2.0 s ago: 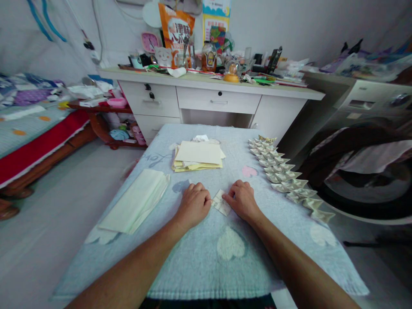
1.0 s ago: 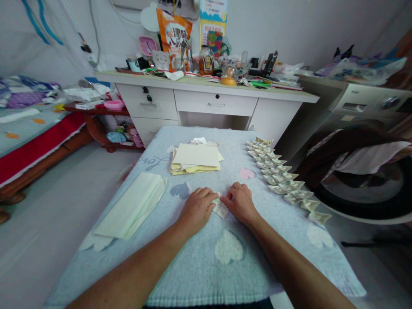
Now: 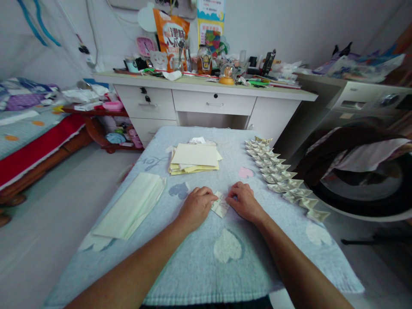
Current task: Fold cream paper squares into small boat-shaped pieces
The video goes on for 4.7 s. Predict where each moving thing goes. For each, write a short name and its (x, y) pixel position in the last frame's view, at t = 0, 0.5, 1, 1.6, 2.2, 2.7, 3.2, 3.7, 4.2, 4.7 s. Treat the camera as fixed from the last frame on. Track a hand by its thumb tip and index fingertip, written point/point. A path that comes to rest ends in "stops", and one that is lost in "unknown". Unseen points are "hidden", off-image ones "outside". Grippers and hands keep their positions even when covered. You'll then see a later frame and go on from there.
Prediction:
small folded cream paper: (220, 206) (221, 205) (219, 207) (217, 207) (220, 205) (219, 204) (219, 195) (222, 200) (220, 201) (217, 202)
left hand: (213, 202)/(220, 200) (213, 202)/(220, 200) (215, 202)/(221, 200) (212, 202)/(218, 199) (211, 202)/(219, 194) (213, 203)/(218, 189) (218, 201)/(213, 200) (216, 198)/(216, 199) (211, 202)/(215, 203) (210, 209)/(214, 208)
right hand: (227, 198)/(229, 201) (233, 196)/(233, 198) (221, 200)/(225, 197) (219, 199)/(225, 189) (229, 195)/(231, 189) (224, 201)/(224, 196) (219, 201)/(221, 198) (224, 200)/(223, 203) (228, 202)/(222, 200) (228, 208)/(221, 206)

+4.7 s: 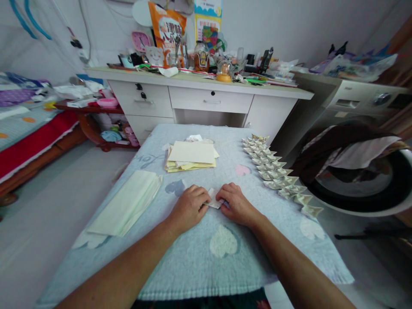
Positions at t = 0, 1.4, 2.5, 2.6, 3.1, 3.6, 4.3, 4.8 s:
left hand: (207, 206)/(210, 205) (206, 197)/(203, 202) (212, 206)/(218, 201) (212, 206)/(218, 201) (210, 206)/(218, 199) (211, 207)/(218, 200) (209, 196)/(212, 198) (205, 195)/(209, 196)
right hand: (224, 205)/(217, 202) (221, 195)/(222, 198) (222, 195)/(224, 198) (222, 195)/(225, 198) (226, 192)/(226, 195) (225, 194)/(225, 195) (220, 196)/(215, 197) (212, 198)/(215, 196)

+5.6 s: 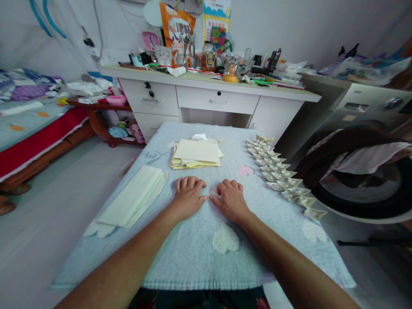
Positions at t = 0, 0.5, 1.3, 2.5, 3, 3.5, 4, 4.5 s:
small folded cream paper: (208, 194) (208, 196) (212, 195) (219, 194) (216, 195) (216, 191) (212, 190) (213, 192)
left hand: (205, 197)/(204, 188) (202, 195)/(205, 190) (208, 197)/(205, 197) (215, 204)/(219, 199) (216, 201)/(221, 192) (212, 194)/(217, 189) (215, 197)/(215, 183) (216, 198)/(214, 177)
right hand: (211, 196)/(218, 195) (215, 195)/(218, 194) (218, 194)/(219, 195) (229, 193)/(225, 190) (225, 198)/(222, 192) (224, 197)/(222, 191) (216, 201)/(218, 196) (216, 199)/(219, 195)

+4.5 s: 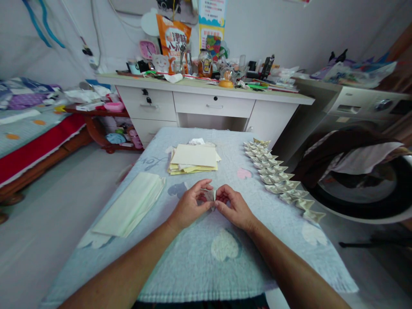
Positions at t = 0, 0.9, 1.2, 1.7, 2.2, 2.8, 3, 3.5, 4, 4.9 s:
small folded cream paper: (210, 197) (216, 196) (216, 195) (212, 197) (210, 197) (215, 201) (214, 202) (216, 203) stops
left hand: (214, 203)/(212, 181) (213, 203)/(217, 198) (215, 203)/(216, 196) (210, 199)/(212, 190) (212, 199)/(209, 190) (215, 203)/(214, 201) (215, 205)/(213, 206) (215, 207)/(208, 212) (215, 202)/(214, 205) (214, 203)/(217, 200)
right hand: (214, 204)/(217, 200) (216, 204)/(218, 200) (218, 203)/(220, 198) (222, 202)/(215, 194) (221, 205)/(213, 197) (217, 198)/(221, 200) (218, 197)/(219, 201) (219, 196)/(220, 201) (216, 200)/(219, 205) (221, 201)/(224, 204)

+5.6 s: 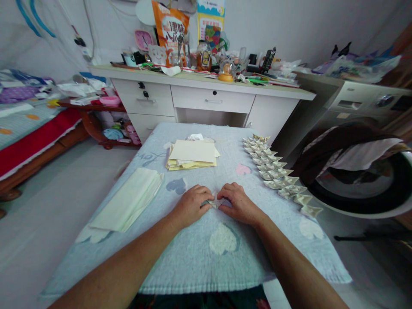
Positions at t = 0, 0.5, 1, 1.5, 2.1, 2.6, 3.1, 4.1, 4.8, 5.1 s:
left hand: (211, 206)/(215, 202) (212, 202)/(214, 202) (213, 203)/(214, 207) (210, 200)/(211, 203) (210, 197)/(209, 201) (210, 197)/(207, 199) (209, 197)/(207, 199) (210, 196)/(209, 196) (210, 198)/(218, 195) (210, 199)/(216, 193)
right hand: (221, 207)/(218, 202) (224, 202)/(218, 203) (222, 201)/(217, 205) (222, 200)/(218, 202) (221, 196)/(222, 199) (221, 194)/(223, 198) (221, 194)/(224, 198) (215, 197)/(215, 198) (224, 197)/(225, 182) (226, 196)/(226, 188)

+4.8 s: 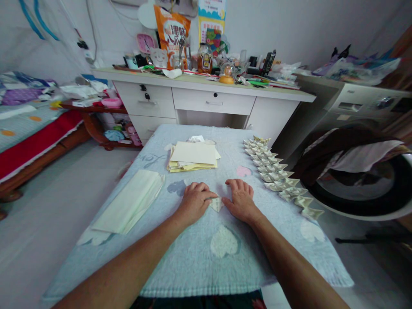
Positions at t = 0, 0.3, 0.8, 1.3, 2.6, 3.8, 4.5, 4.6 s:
left hand: (211, 200)/(219, 197) (210, 201)/(217, 194) (214, 200)/(215, 197) (215, 200)/(210, 199) (209, 205)/(211, 208) (210, 200)/(209, 204) stops
right hand: (225, 199)/(226, 184) (227, 198)/(227, 190) (219, 201)/(219, 196) (219, 195)/(219, 200) (223, 206)/(218, 203) (219, 200)/(220, 203) stops

